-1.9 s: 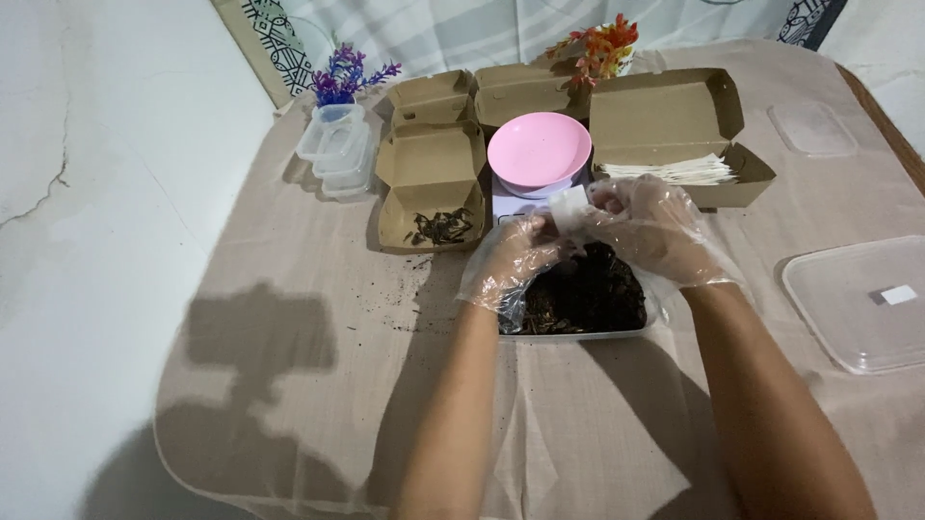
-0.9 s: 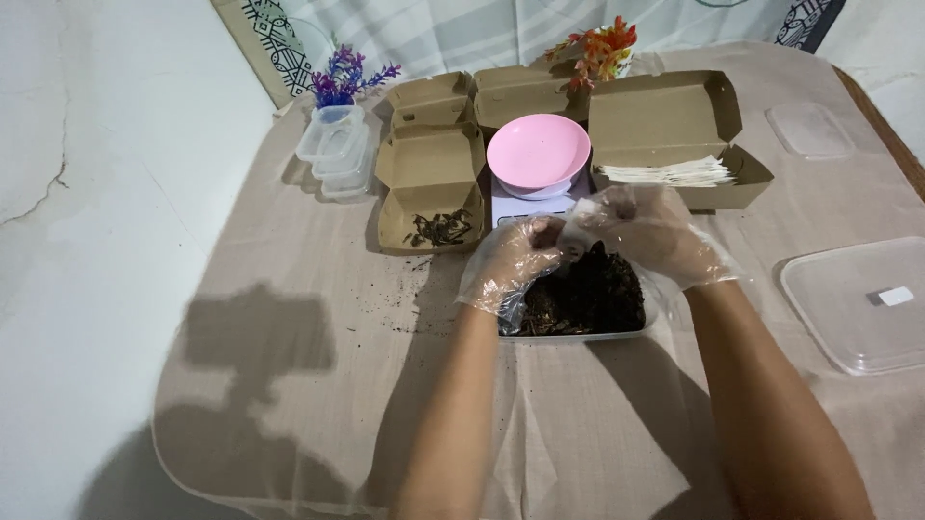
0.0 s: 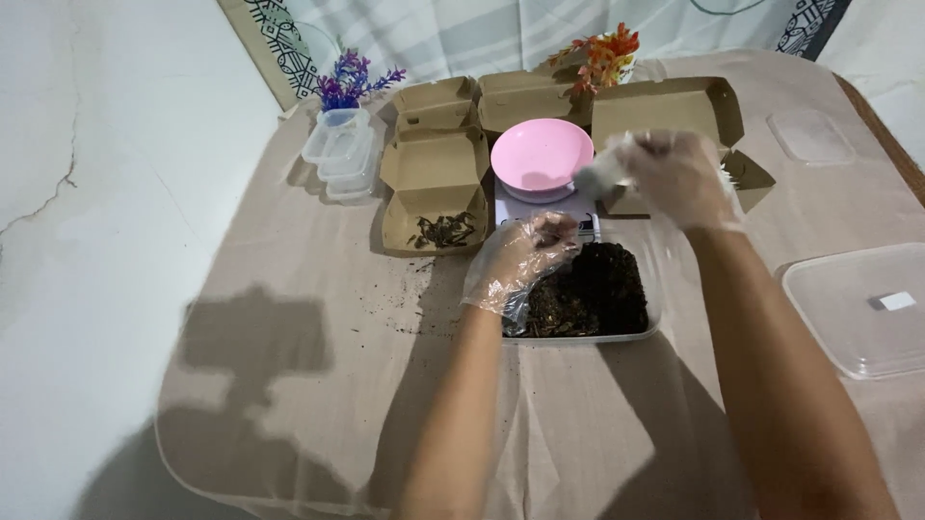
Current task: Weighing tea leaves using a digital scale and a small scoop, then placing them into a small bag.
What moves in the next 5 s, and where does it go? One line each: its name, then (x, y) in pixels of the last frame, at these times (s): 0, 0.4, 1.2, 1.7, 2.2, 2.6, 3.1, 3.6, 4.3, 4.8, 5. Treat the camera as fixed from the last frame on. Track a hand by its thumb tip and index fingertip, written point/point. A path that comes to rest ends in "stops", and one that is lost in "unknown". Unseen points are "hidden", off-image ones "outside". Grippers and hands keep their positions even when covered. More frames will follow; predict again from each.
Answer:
small white tea bag: (603, 172) (577, 160) (579, 164) (579, 164) (579, 164) (573, 167) (581, 156) (562, 209) (543, 213) stops
left hand: (579, 247)/(574, 224) (584, 245)/(580, 231) (570, 224)/(562, 219) (564, 221)/(559, 225) (569, 223)/(560, 227) (567, 225)/(557, 223) (573, 226)/(566, 217) (576, 242)/(562, 220) (567, 244)/(553, 229) (570, 242)/(551, 233) (575, 244)/(556, 228)
right hand: (624, 156)/(625, 171) (599, 142)/(597, 148) (591, 264)/(593, 261) (579, 275)/(583, 274) (600, 166)/(625, 183) (594, 140)/(611, 138) (592, 148)/(601, 131) (575, 189)/(572, 183) (569, 183)/(562, 171) (577, 216)/(559, 202) (583, 208)/(575, 190)

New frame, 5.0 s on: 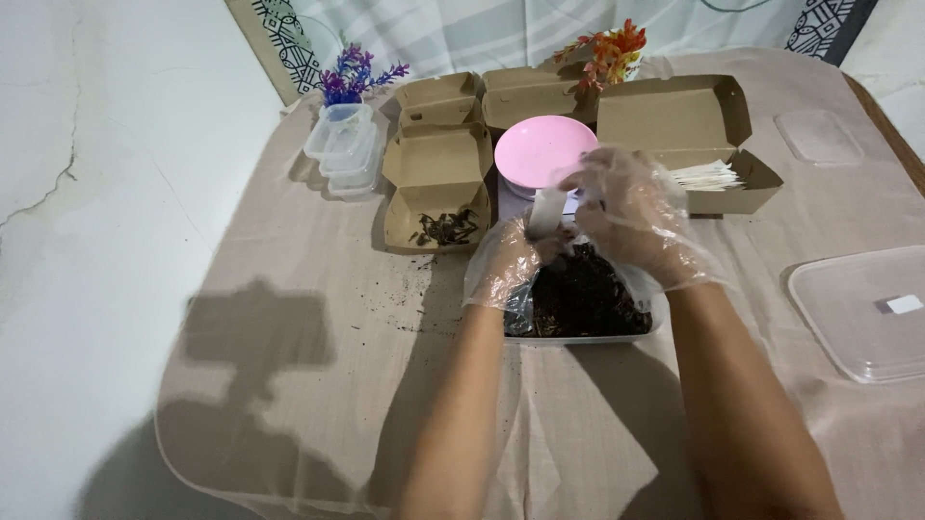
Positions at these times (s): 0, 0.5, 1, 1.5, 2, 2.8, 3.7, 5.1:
small white tea bag: (545, 212) (529, 203) (530, 204) (532, 204) (535, 206) (534, 205) (536, 205) (546, 212)
left hand: (579, 243)/(560, 226) (565, 222)/(544, 208) (569, 225)/(546, 212) (565, 227)/(543, 212) (558, 229)/(540, 216) (560, 225)/(542, 215) (564, 229)/(541, 216) (573, 234)/(552, 221)
right hand: (588, 206)/(579, 188) (551, 296)/(549, 287) (562, 285)/(571, 280) (538, 309)/(543, 293) (568, 284)/(579, 282) (562, 281)/(571, 277) (574, 252)/(582, 262) (569, 273)/(578, 276)

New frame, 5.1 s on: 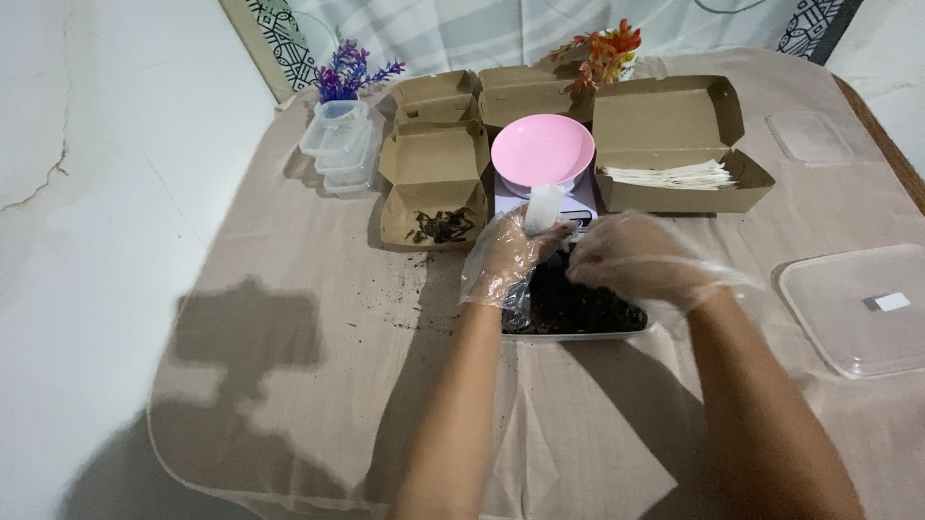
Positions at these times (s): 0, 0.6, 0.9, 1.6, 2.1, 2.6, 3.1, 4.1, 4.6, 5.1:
small white tea bag: (542, 209) (556, 224) (555, 224) (532, 206) (520, 201) stops
left hand: (569, 231)/(548, 218) (579, 256)/(565, 237) (569, 256)/(559, 236) (572, 234)/(551, 219) (560, 222)/(539, 209) stops
right hand: (565, 270)/(573, 273) (565, 198)/(584, 198) (571, 196)/(583, 201) (589, 257)/(588, 256) (547, 284)/(555, 282) (559, 293)/(562, 295) (583, 274)/(586, 273) (560, 283)/(565, 276) (557, 304)/(563, 292) (554, 293)/(571, 292)

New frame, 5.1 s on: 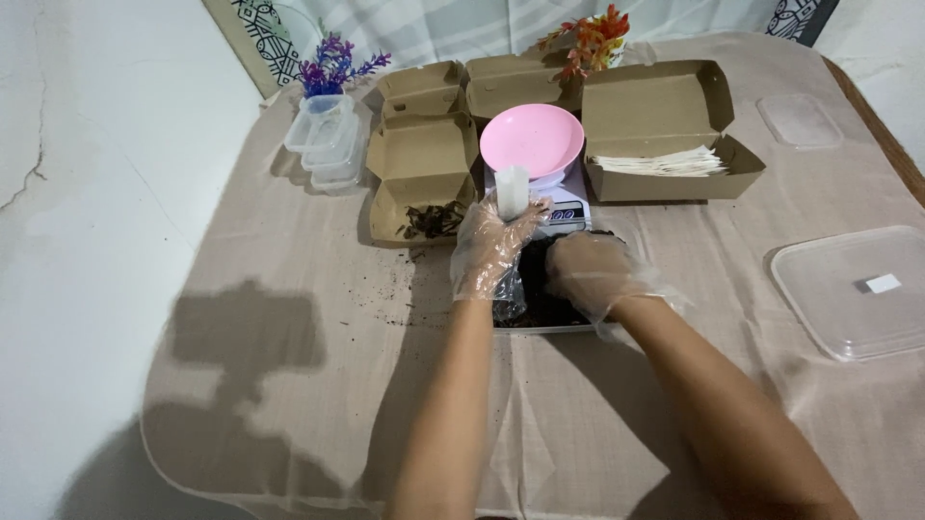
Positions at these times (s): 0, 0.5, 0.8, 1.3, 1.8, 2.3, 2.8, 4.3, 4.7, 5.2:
small white tea bag: (512, 192) (513, 192) (513, 191) (519, 195) (546, 211) (546, 215) (548, 216) (517, 194) (521, 195) (547, 212)
left hand: (552, 212)/(532, 197) (553, 213)/(532, 198) (551, 214)/(531, 199) (555, 219)/(537, 205) (576, 245)/(559, 217) (576, 245)/(561, 219) (576, 245)/(563, 224) (554, 213)/(537, 201) (550, 214)/(528, 205) (575, 245)/(558, 220)
right hand: (547, 285)/(564, 283) (555, 291)/(569, 291) (549, 299)/(565, 287) (550, 275)/(559, 273) (565, 197)/(571, 207) (552, 185)/(563, 182) (559, 183)/(567, 185) (560, 280)/(566, 286) (551, 256)/(566, 261) (567, 184)/(576, 201)

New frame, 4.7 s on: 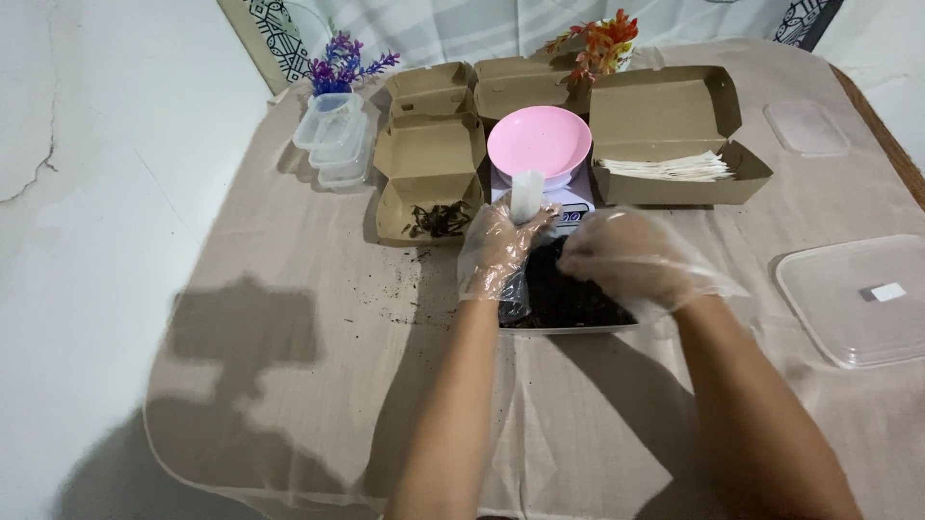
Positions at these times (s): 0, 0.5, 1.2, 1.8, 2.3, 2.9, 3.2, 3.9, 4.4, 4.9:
small white tea bag: (526, 196) (553, 213) (552, 213) (572, 200) (545, 186) (579, 194) (583, 198) (591, 141) (579, 145) (579, 150)
left hand: (555, 215)/(533, 206) (579, 246)/(563, 222) (578, 242)/(564, 219) (585, 244)/(573, 212) (566, 226)/(563, 206) (567, 233)/(559, 204) (572, 227)/(575, 202) (532, 187)/(547, 198) (546, 184)/(561, 205) (525, 181)/(546, 200)
right hand: (556, 257)/(570, 262) (574, 186)/(582, 203) (570, 182)/(587, 199) (586, 195)/(592, 195) (591, 199)/(577, 189) (586, 185)/(590, 199) (595, 184)/(601, 188) (599, 139)/(604, 129) (586, 139)/(590, 131) (610, 173)/(612, 186)

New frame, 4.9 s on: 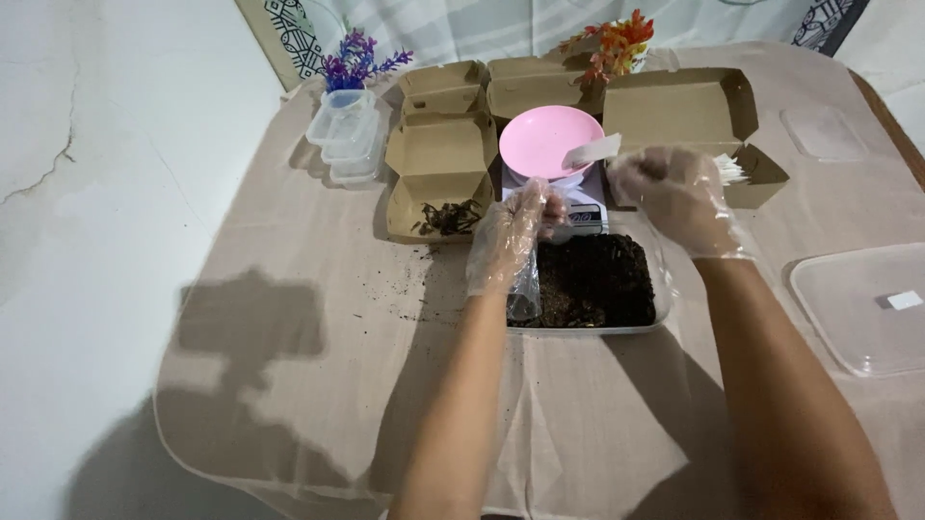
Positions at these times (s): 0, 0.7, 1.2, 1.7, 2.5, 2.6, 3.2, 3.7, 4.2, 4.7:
small white tea bag: (593, 152) (593, 152) (593, 152) (586, 150) (592, 143) (594, 158) (579, 190) (571, 182) (603, 133) (599, 82)
left hand: (538, 183)/(558, 202) (539, 183)/(558, 205) (539, 182)/(558, 206) (544, 183)/(558, 207) (562, 198)/(557, 208) (575, 201)/(563, 193) (580, 221)/(571, 198) (573, 209)/(555, 192) (573, 215)/(563, 197) (599, 223)/(595, 224)
right hand: (623, 176)/(625, 190) (551, 306)/(554, 291) (574, 279)/(577, 271) (599, 150)/(617, 157) (606, 131)/(620, 141) (605, 132)/(620, 145) (587, 189)/(586, 184) (572, 194)/(572, 191) (611, 137)/(624, 156) (630, 98)/(636, 78)

